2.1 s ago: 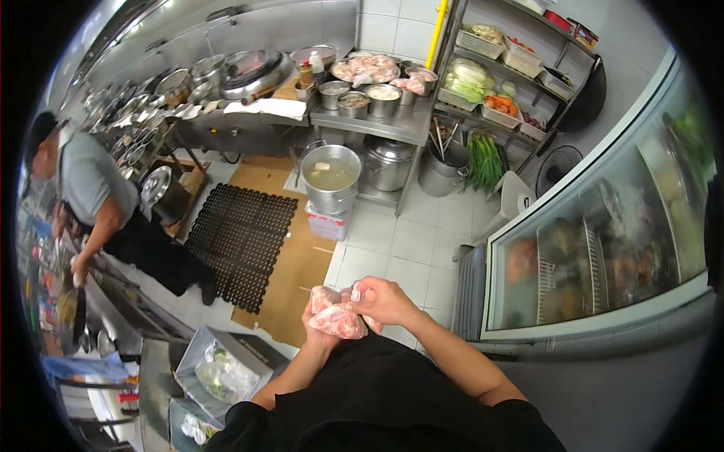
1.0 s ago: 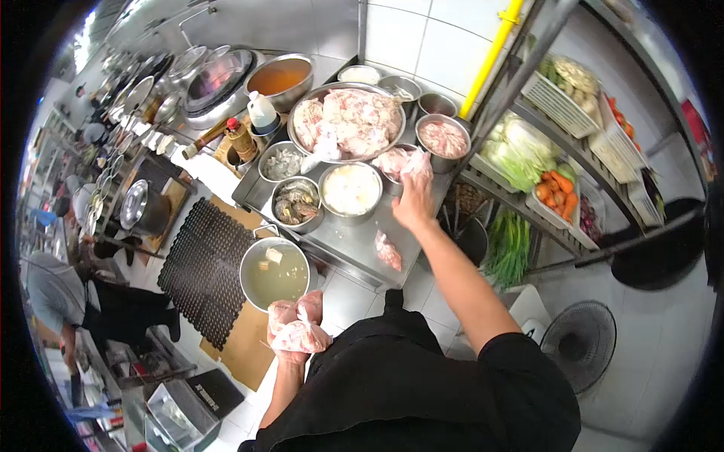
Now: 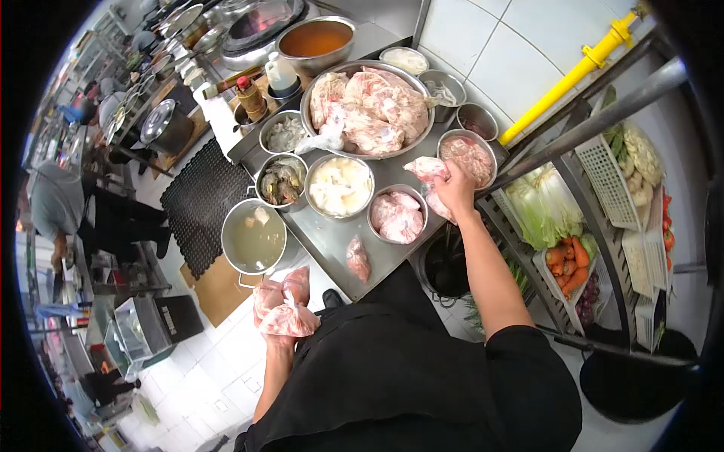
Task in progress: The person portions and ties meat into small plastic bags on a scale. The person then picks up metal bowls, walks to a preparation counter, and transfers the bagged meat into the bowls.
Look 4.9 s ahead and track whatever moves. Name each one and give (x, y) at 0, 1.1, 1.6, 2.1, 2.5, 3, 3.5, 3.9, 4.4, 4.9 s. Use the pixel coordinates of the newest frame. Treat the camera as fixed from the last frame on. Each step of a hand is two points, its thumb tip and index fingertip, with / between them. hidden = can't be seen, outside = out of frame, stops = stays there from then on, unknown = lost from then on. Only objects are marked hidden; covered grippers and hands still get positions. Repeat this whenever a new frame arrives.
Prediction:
bunch of small tied meat bags: (285, 307) (313, 321) (307, 322) stops
pair of tied meat bags: (432, 181) (414, 191) (425, 191) stops
small tied bag of meat: (398, 212) (398, 212) (370, 233) (384, 232) (404, 185) (412, 174) stops
small tied bag of meat: hidden hidden hidden hidden (387, 234) (371, 232) (369, 236) (383, 244) (389, 231) (396, 216)
left hand: (252, 300)/(266, 284) (277, 326)/(287, 303) (272, 324)/(283, 302) (272, 319)/(284, 299) (271, 325)/(281, 306) (270, 324)/(280, 306) (283, 322)/(287, 306) (275, 324)/(284, 308) stops
right hand: (437, 174)/(443, 169) (410, 177)/(413, 175) (372, 229)/(375, 214) (393, 238)/(386, 221) (413, 175)/(411, 170) (376, 242)/(376, 212) (376, 239)/(375, 217) (380, 235)/(379, 230) (378, 231)/(379, 222) (406, 206)/(407, 200)

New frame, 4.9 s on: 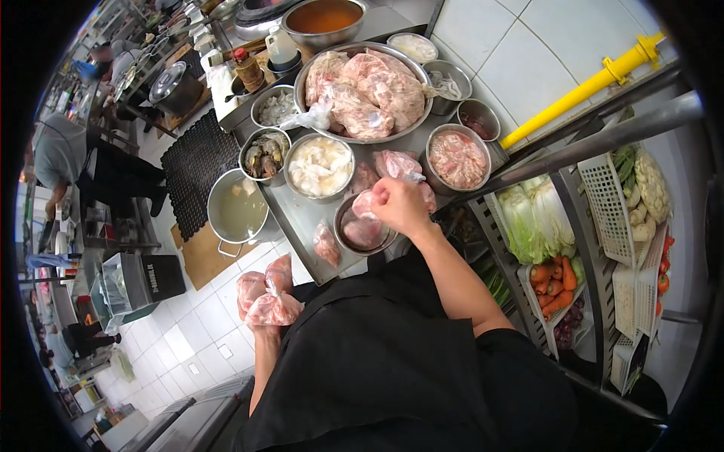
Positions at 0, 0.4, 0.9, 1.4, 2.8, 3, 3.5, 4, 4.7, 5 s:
bunch of small tied meat bags: (268, 295) (268, 295) (269, 290) (292, 265) (364, 219) (368, 219) (358, 221) (356, 219) (359, 228) hidden
small tied bag of meat: (366, 205) (400, 191) (400, 191) (400, 191) (400, 191) (400, 191) (400, 191) (400, 191) (399, 192) (353, 211)
small tied bag of meat: (363, 232) (363, 232) (364, 199) (408, 171) (390, 165) (388, 164) (392, 194) (361, 215) (355, 217) hidden
left hand: (235, 293)/(248, 277) (237, 292)/(248, 277) (240, 284)/(251, 272) (260, 251)/(275, 236) (373, 236)/(370, 219) (373, 223)/(365, 220) (349, 207)/(341, 211) (356, 228)/(365, 202) (309, 224)/(303, 208) (341, 236)/(339, 214)
right hand: (376, 196)/(379, 190) (372, 214)/(373, 201) (362, 214)/(372, 186) (361, 241)/(366, 219) (386, 179)/(389, 152) (387, 180)/(390, 154) (401, 193)/(397, 187) (375, 223)/(375, 217) (395, 203)/(406, 180) (356, 242)/(352, 226)

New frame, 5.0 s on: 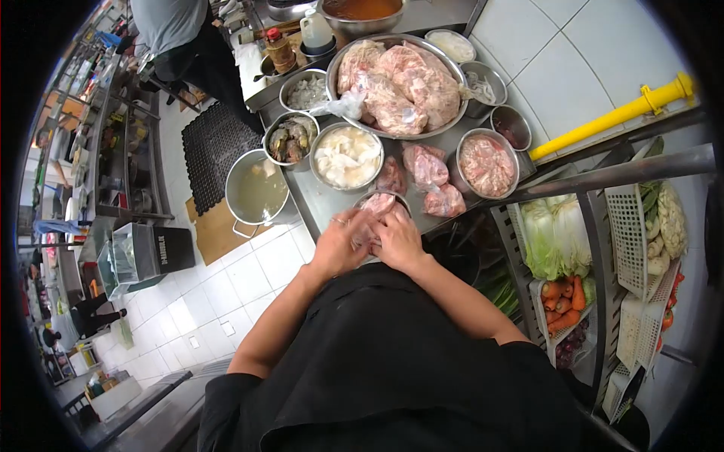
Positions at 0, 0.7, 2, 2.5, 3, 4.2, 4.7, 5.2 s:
pair of tied meat bags: (436, 184) (391, 171) hidden hidden hidden hidden hidden hidden
small tied bag of meat: (424, 163) (399, 173) (391, 213) (400, 214) (399, 214) (372, 224) (372, 224) hidden
left hand: (363, 232)/(364, 209) (369, 246)/(370, 226) (377, 222)/(368, 191) (373, 224)/(363, 188) (385, 246)/(377, 198) (342, 244)/(328, 223) (278, 275)/(259, 260) (218, 357)/(215, 358)
right hand: (377, 240)/(376, 222) (402, 183)/(406, 161) (406, 204)/(406, 186) (412, 194)/(403, 188) (430, 200)/(435, 180) (412, 186)/(422, 172) (373, 198)/(372, 181) (222, 269)/(222, 263)

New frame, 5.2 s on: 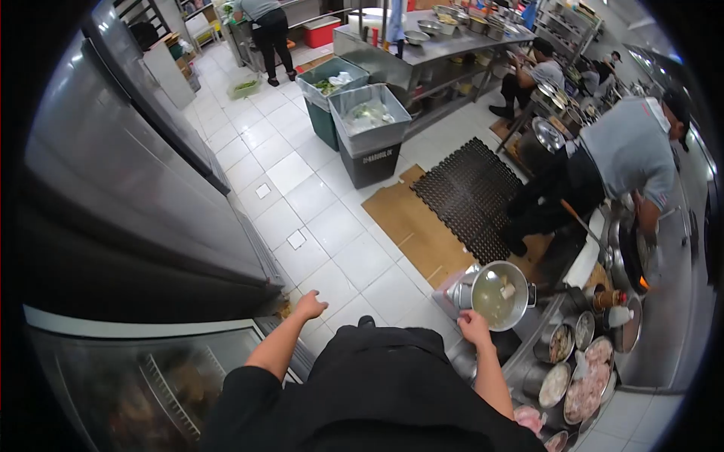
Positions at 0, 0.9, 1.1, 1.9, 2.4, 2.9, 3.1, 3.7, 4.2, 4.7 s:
left hand: (328, 303)/(317, 290) (261, 189)/(255, 195) (256, 189)/(254, 198) (214, 108)/(211, 115) (192, 85)/(192, 90) (161, 72)/(160, 75) (149, 76)/(147, 79) (116, 103)/(113, 107) (101, 121)/(101, 129) (102, 122)/(103, 130)
right hand: (461, 317)/(462, 312) (335, 101)/(337, 101) (313, 95)/(318, 97) (293, 88)/(297, 89) (207, 61)/(206, 62) (155, 76)/(154, 79) (134, 87)/(134, 89) (100, 121)/(101, 122) stops

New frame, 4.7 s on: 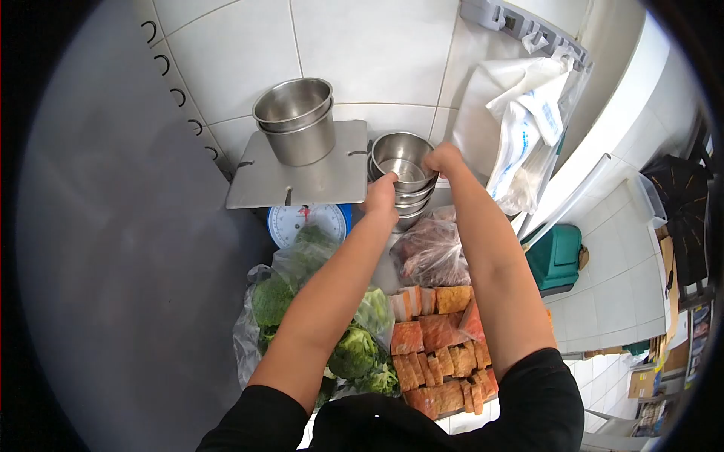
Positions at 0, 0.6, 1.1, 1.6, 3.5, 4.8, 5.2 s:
stack of steel bowls: (403, 181) (421, 181) (427, 200) (468, 347) (400, 182) hidden hidden
empty steel bowl: (409, 217) (394, 213) (380, 210) (383, 332) outside outside outside
left hand: (394, 172)/(380, 177) (417, 181)/(406, 182) (429, 215)/(401, 205) (439, 304)/(438, 268) outside outside outside
right hand: (427, 164)/(435, 161) (448, 182)/(454, 183) (455, 214)/(456, 208) (517, 308)/(517, 301) (387, 204)/(400, 180) (225, 415)/(230, 406) (103, 386)/(104, 383)

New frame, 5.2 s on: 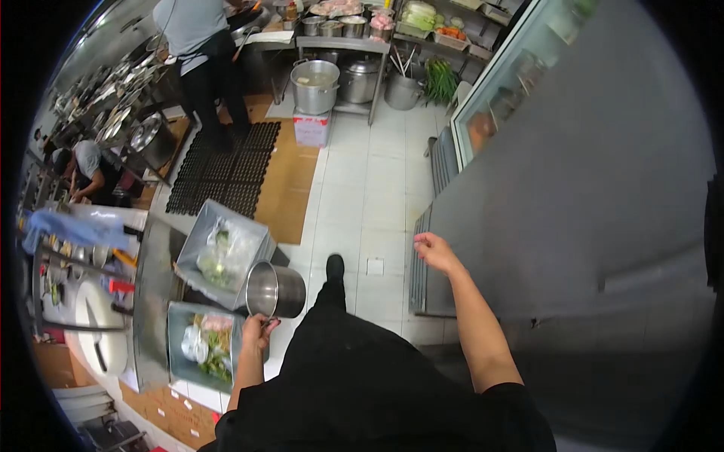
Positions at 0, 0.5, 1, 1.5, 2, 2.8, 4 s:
empty steel bowl: (275, 290) (356, 92) (410, 48) (410, 21) outside (385, 5) outside
left hand: (264, 313)/(264, 309) (334, 120)/(332, 116) (389, 69)/(386, 66) (370, 33)/(369, 36) (374, 24)/(374, 25) (380, 30)/(379, 31) (387, 17)/(377, 13)
right hand: (418, 242)/(417, 237) (429, 182)/(433, 185) (420, 71)/(423, 76) (425, 32)/(424, 36) (402, 9)/(401, 11) (391, 15)/(393, 19) (392, 11)/(394, 12)

